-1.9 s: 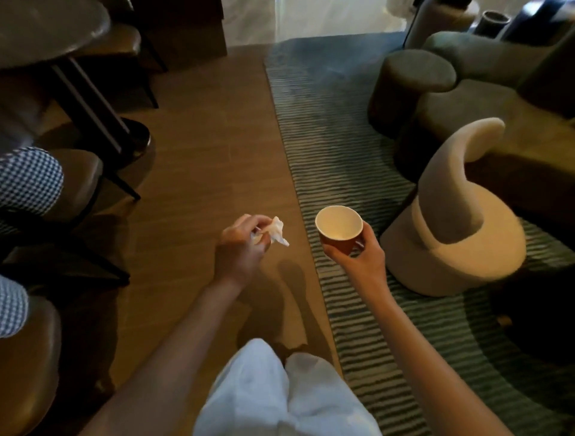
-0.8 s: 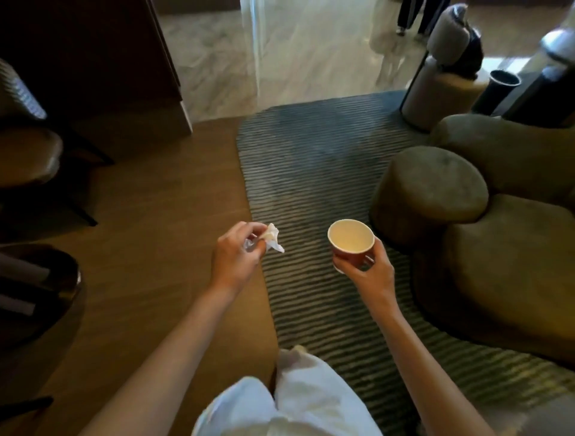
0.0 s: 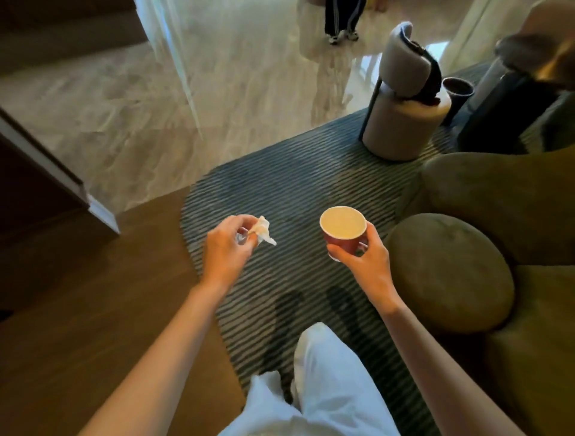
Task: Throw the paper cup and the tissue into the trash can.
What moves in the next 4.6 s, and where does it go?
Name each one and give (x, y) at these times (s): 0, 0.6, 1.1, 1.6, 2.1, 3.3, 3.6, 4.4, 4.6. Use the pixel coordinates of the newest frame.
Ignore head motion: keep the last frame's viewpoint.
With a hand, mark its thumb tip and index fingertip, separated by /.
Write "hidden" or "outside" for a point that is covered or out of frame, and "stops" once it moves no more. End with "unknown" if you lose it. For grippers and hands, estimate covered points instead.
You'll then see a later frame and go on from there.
red paper cup: (343, 230) (343, 86) (335, 41) (358, 16) (375, 1) (450, 2) (458, 20) (464, 66) (465, 66)
crumpled white tissue: (261, 231) (296, 71) (303, 28) (330, 3) outside outside (458, 12) (463, 71) hidden
left hand: (259, 236)/(262, 226) (300, 66)/(297, 69) (303, 26)/(302, 25) (329, 3)/(329, 2) outside outside (457, 10)/(461, 11) (463, 69)/(468, 72) (467, 65)/(472, 68)
right hand: (329, 248)/(350, 218) (332, 80)/(346, 66) (326, 31)/(338, 25) (349, 5)/(360, 2) outside outside (452, 18)/(462, 19) (460, 64)/(468, 68) (460, 63)/(468, 69)

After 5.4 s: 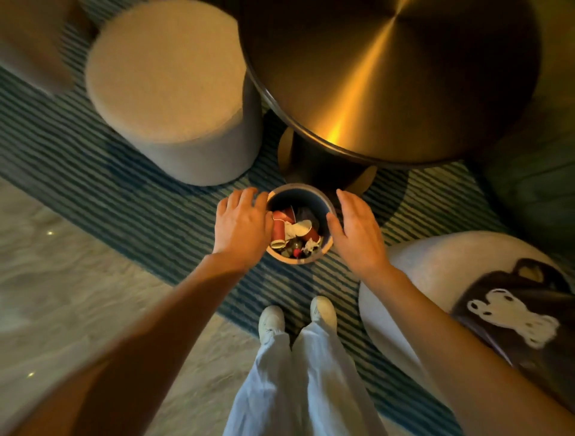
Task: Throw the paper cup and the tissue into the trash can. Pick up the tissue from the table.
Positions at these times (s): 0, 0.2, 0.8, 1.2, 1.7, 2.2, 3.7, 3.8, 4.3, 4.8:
left hand: (270, 209)/(263, 190) (291, 232)/(285, 203) outside unknown
right hand: (329, 214)/(339, 190) (348, 243)/(357, 220) outside unknown

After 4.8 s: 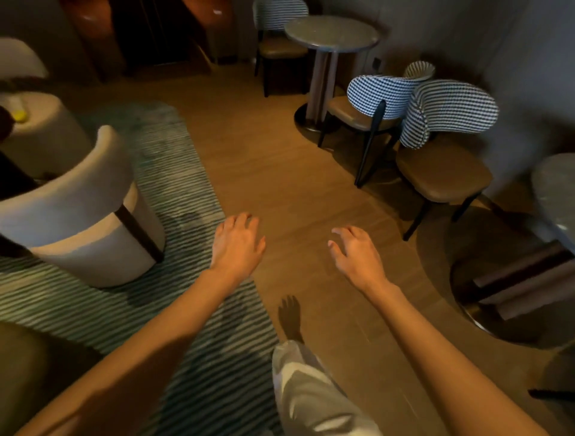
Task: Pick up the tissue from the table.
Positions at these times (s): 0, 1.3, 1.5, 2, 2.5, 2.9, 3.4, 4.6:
left hand: (264, 235)/(256, 216) (221, 23)/(216, 19) (213, 11)/(207, 9) outside outside outside outside outside
right hand: (332, 241)/(335, 229) (246, 20)/(248, 18) (234, 5)/(236, 2) outside outside outside outside outside

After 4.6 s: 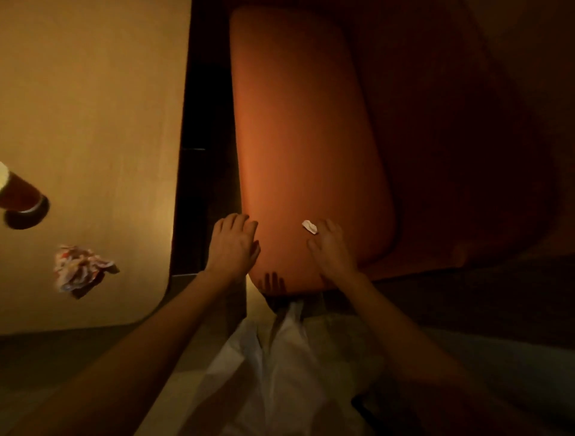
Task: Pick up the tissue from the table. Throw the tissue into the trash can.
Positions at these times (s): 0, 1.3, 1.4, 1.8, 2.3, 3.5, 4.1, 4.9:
folded white tissue wad: (309, 227) (290, 193) (274, 193) (188, 210) (131, 233) outside hidden hidden
crumpled red and white paper: (81, 269) (81, 269) (81, 269) (81, 269) (78, 263) outside hidden hidden
left hand: (259, 242)/(254, 220) (259, 222)/(247, 207) (239, 229)/(224, 213) (109, 281)/(66, 260) (99, 277)/(68, 244) outside unknown
right hand: (312, 237)/(314, 223) (288, 195)/(290, 184) (270, 196)/(273, 184) (185, 214)/(186, 203) (124, 236)/(129, 220) outside unknown

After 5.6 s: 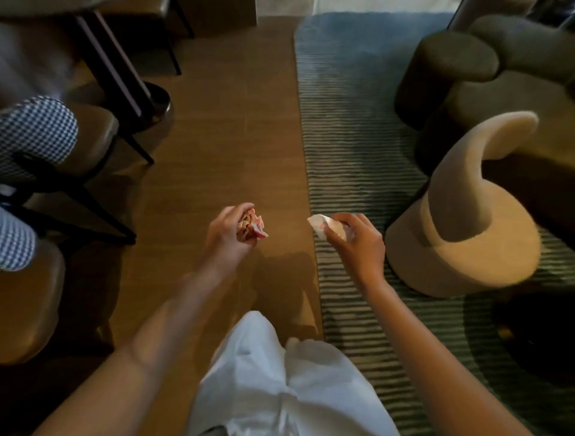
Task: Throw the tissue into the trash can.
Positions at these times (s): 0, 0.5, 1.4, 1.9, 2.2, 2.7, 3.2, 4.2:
folded white tissue wad: (326, 227) (334, 74) outside outside outside outside outside outside
crumpled red and white paper: (252, 226) (284, 66) outside outside outside outside outside outside
left hand: (258, 241)/(253, 209) (287, 81)/(288, 59) outside outside outside outside outside outside
right hand: (325, 225)/(331, 221) (333, 72)/(339, 72) outside outside outside outside outside outside

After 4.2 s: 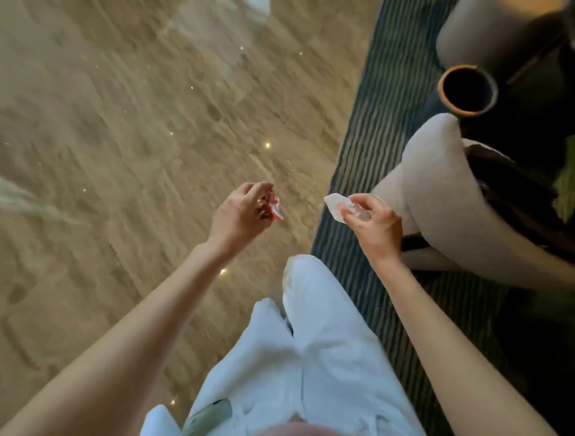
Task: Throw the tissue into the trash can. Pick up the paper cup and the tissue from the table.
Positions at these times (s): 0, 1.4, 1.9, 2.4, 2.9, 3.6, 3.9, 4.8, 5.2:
folded white tissue wad: (342, 208) outside (484, 63) (489, 52) hidden hidden hidden hidden hidden
crumpled red and white paper: (270, 205) outside (480, 56) hidden hidden hidden hidden hidden hidden
left hand: (275, 214)/(271, 189) outside (475, 57)/(489, 57) (492, 26)/(509, 27) outside outside/(424, 15) (365, 22)/(379, 44) outside outside
right hand: (345, 206)/(350, 201) outside (486, 61)/(487, 68) (490, 50)/(495, 59) outside/(539, 9) outside/(372, 11) (324, 19)/(320, 40) outside outside

